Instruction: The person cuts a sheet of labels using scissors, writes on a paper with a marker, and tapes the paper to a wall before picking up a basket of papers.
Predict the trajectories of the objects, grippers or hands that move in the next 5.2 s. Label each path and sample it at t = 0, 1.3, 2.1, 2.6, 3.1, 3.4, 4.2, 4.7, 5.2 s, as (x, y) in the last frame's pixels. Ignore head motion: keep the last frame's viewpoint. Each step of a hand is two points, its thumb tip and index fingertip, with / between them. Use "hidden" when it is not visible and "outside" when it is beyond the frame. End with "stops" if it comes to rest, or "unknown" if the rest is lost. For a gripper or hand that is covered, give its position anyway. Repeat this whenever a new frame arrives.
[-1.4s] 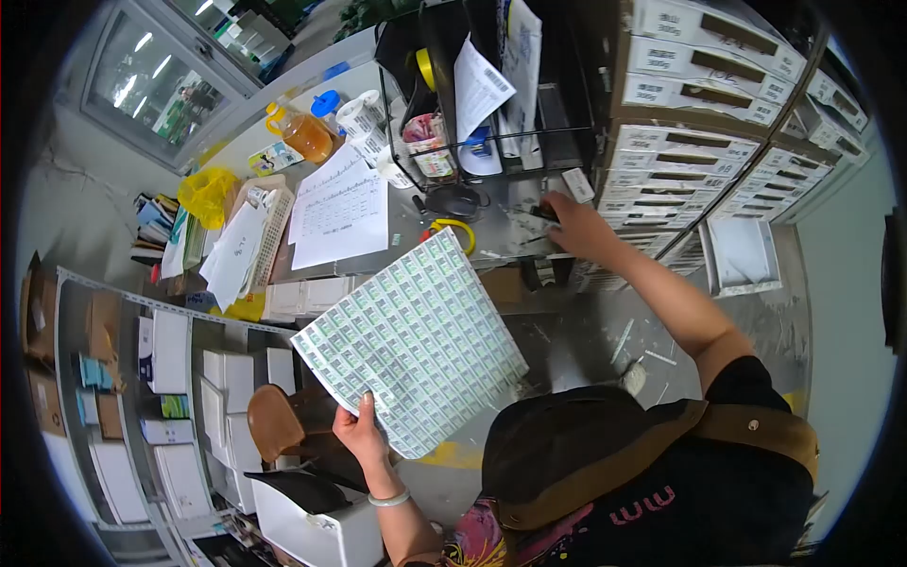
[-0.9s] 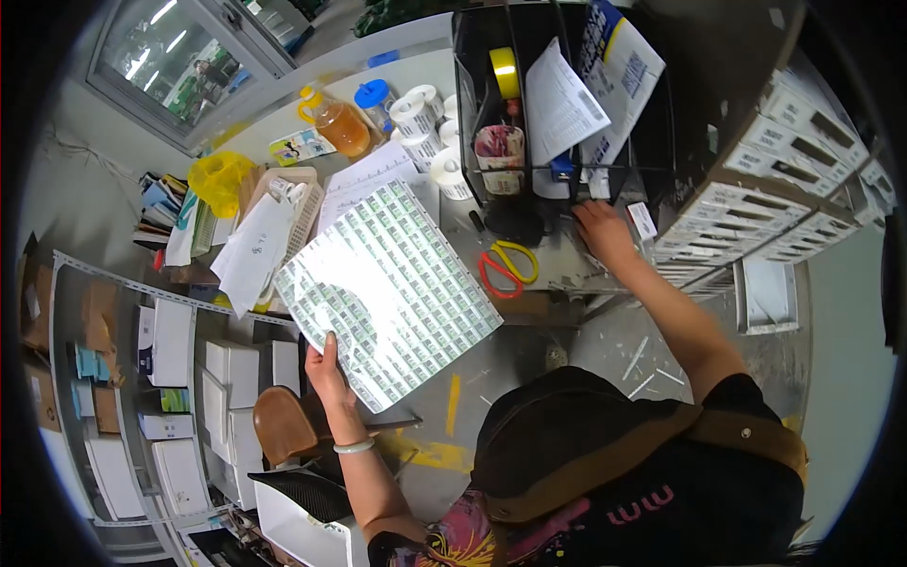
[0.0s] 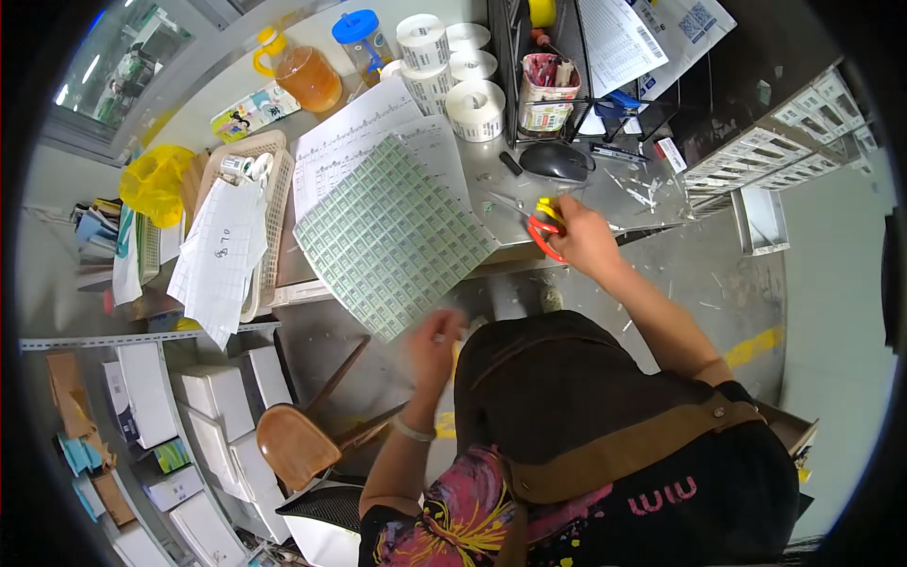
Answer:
large green label sheet with white gridded back: (394, 237) (389, 241) (392, 239) (392, 244) (390, 245) (390, 246) (392, 254) stops
scissors with red and yellow handles: (536, 221) (537, 312) (530, 314) (526, 311) (524, 312) (523, 311) (514, 297) (505, 289) (502, 283)
left hand: (451, 315)/(456, 314) (456, 281)/(465, 274) (463, 276)/(467, 276) (464, 279)/(466, 277) (465, 279)/(463, 279) (457, 274)/(462, 274) (471, 288)/(477, 294) (464, 293)/(476, 301) (472, 299)/(485, 298)
right hand: (552, 229)/(561, 209) (505, 318)/(523, 321) (495, 317)/(511, 321) (492, 316)/(507, 324) (489, 317)/(505, 324) (489, 317)/(505, 327) (480, 299)/(491, 315) (470, 293)/(478, 311) (465, 286)/(481, 307)

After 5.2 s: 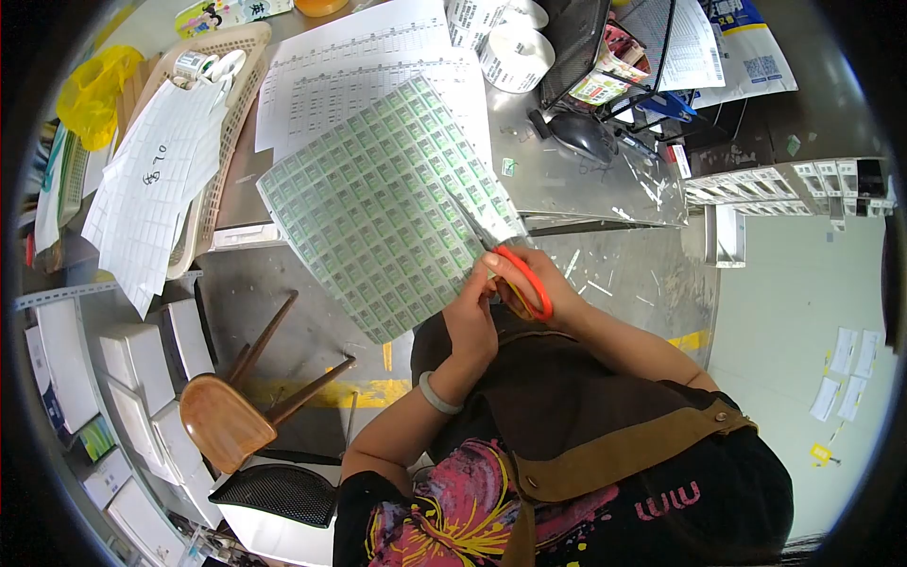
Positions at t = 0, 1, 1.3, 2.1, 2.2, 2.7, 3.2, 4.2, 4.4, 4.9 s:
large green label sheet with white gridded back: (391, 207) (389, 222) (389, 223) (390, 226) (389, 226) (370, 225) (405, 194) (438, 180) (431, 177) (393, 185)
scissors with red and yellow handles: (497, 254) (482, 222) (476, 214) (465, 177) (462, 170) (460, 130) (551, 182) (560, 171) stops
narrow strip of green labels: hidden hidden hidden (471, 148) (471, 148) (471, 148) (495, 169) (729, 256) (726, 236) hidden
left hand: (478, 270)/(493, 270) (486, 283)/(486, 279) (488, 286)/(489, 288) (492, 293)/(493, 298) (491, 292)/(493, 297) (482, 273)/(484, 281) (482, 265)/(481, 239) (453, 246)/(443, 239) (441, 245)/(437, 242) (412, 313)/(404, 300)
right hand: (490, 255)/(494, 281) (469, 216)/(461, 236) (462, 206)/(455, 229) (447, 164)/(443, 197) (447, 157)/(442, 190) (450, 108)/(459, 149) (563, 175)/(584, 171) (722, 277)/(718, 273) (728, 240)/(728, 240) (725, 232)/(715, 229)

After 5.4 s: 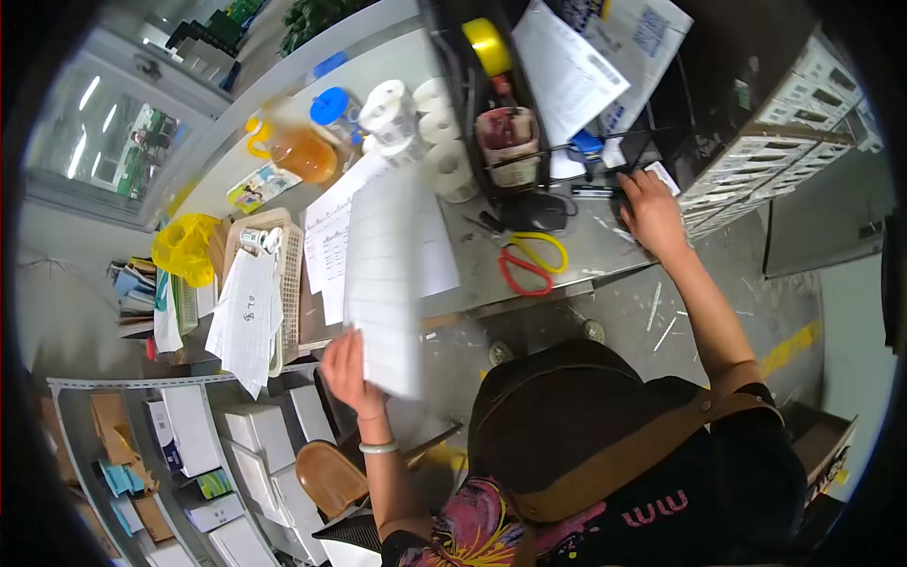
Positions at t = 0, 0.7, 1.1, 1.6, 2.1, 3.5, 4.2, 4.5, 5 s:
large green label sheet with white gridded back: (385, 283) (411, 294) (409, 295) (410, 294) (408, 296) (248, 323) stops
black marker: (598, 191) (423, 288) (430, 279) (431, 283) (442, 271) (433, 291) (443, 294) (429, 263) (378, 174)
left hand: (361, 351)/(352, 334) (340, 327)/(346, 314) (341, 323)/(348, 310) (342, 321)/(348, 309) (340, 325)/(347, 309) (225, 370)/(215, 353) (360, 329)/(333, 306) (367, 336)/(345, 313) (369, 334)/(347, 313)
right hand: (625, 202)/(625, 182) (383, 306)/(378, 298) (393, 296)/(391, 288) (393, 296)/(394, 291) (400, 286)/(402, 282) (411, 311)/(393, 285) (418, 315)/(400, 293) (393, 281)/(379, 260) (358, 177)/(346, 175)

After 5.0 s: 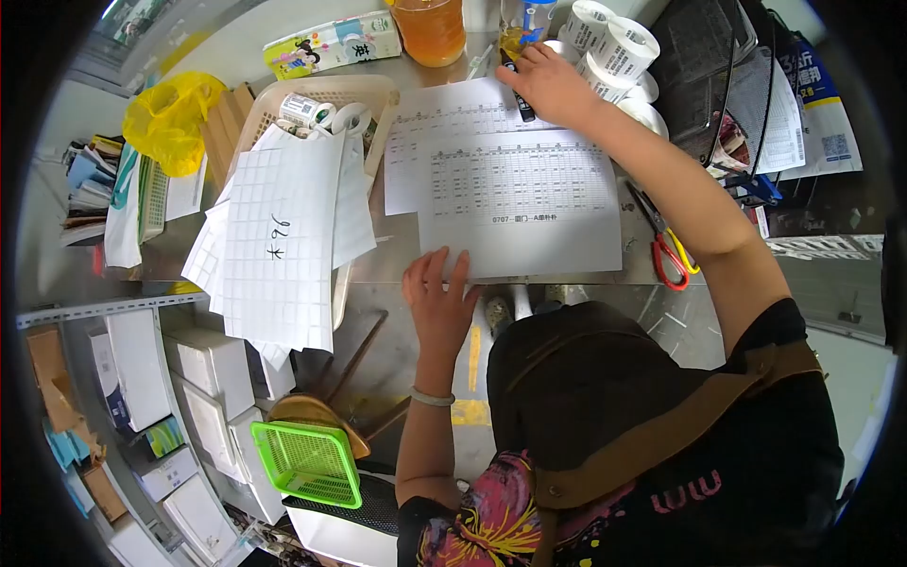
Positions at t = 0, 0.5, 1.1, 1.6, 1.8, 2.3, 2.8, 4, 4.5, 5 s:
black marker: (519, 89) (656, 77) (623, 146) (560, 213) (550, 258) (550, 256) (582, 300) (808, 330) (809, 357) (819, 514)
white paper with printed table: (461, 109) (523, 52) (519, 216) (513, 204) (530, 193) stops
left hand: (476, 288)/(466, 256) (475, 288)/(468, 255) (472, 280)/(457, 254) (471, 284)/(459, 262) (467, 290)/(459, 268) (498, 273)/(479, 245) (508, 275)/(481, 241) (529, 266)/(512, 237) (720, 356)/(731, 347) (718, 383)/(727, 376)
right hand: (525, 83)/(506, 73) (665, 69)/(645, 49) (600, 140)/(598, 128) (551, 233)/(548, 209) (541, 284)/(535, 253) (541, 279)/(537, 252) (574, 312)/(569, 296) (802, 321)/(803, 307) (812, 356)/(799, 354) unknown

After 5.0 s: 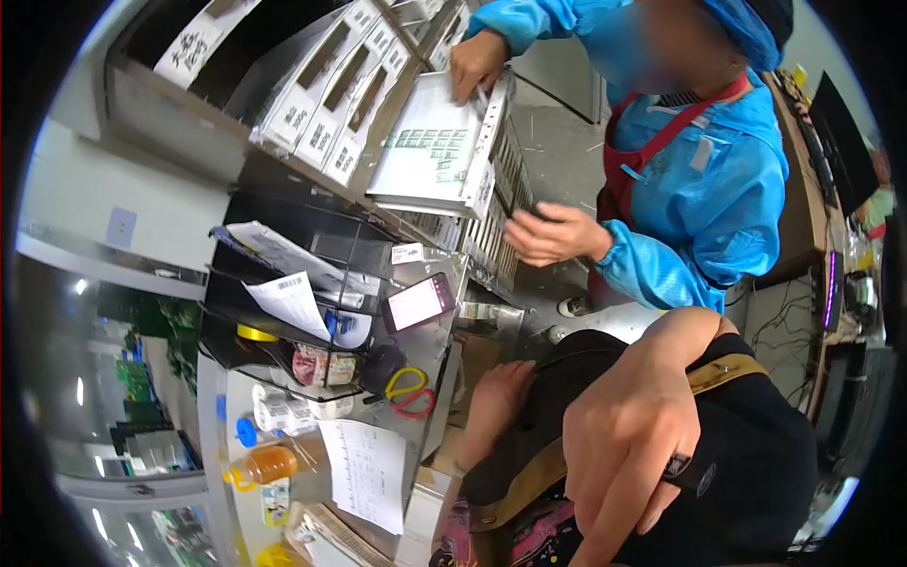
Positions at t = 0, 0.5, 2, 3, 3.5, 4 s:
black marker: (689, 472) (556, 260) (430, 77) (447, 77) (454, 104) (461, 111)
large label sheet with white gridded back: hidden hidden hidden hidden (432, 115) (442, 143)
left hand: (530, 381)/(529, 364) (525, 380)/(517, 374) (515, 321)/(513, 306) (441, 174)/(438, 132) (450, 162)/(451, 141) (428, 154)/(424, 142)
right hand: (660, 538)/(575, 563) (513, 319)/(531, 288) (423, 98)/(412, 86) (459, 75)/(455, 67) (470, 109)/(458, 100) (479, 110)/(464, 106)

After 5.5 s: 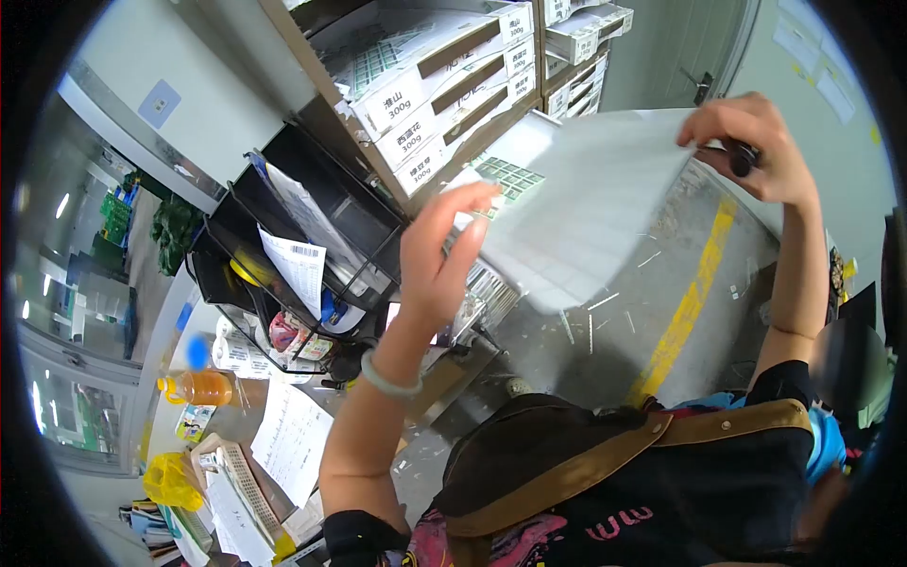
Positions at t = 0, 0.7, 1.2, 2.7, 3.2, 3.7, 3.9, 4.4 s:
scissors with red and yellow handles: (367, 394) (367, 394) (367, 394) (378, 469) (369, 470) (371, 471) (368, 473) (360, 475)
black marker: (737, 156) (433, 521) (378, 345) (372, 378) stops
large label sheet with white gridded back: (588, 206) (314, 496) (293, 475) (287, 469) (289, 469) stops
left hand: (499, 241)/(489, 190) (282, 538)/(279, 531) (293, 520)/(285, 509) (327, 467)/(333, 462) (330, 468)/(337, 465) (331, 469)/(339, 465) (330, 467)/(340, 467) (335, 469)/(345, 476)
right hand: (709, 153)/(710, 147) (434, 523)/(410, 512) (392, 359)/(382, 344) (353, 485)/(386, 480) (344, 482)/(377, 479) (349, 481)/(383, 483) (347, 482)/(380, 488) (340, 481)/(373, 491)

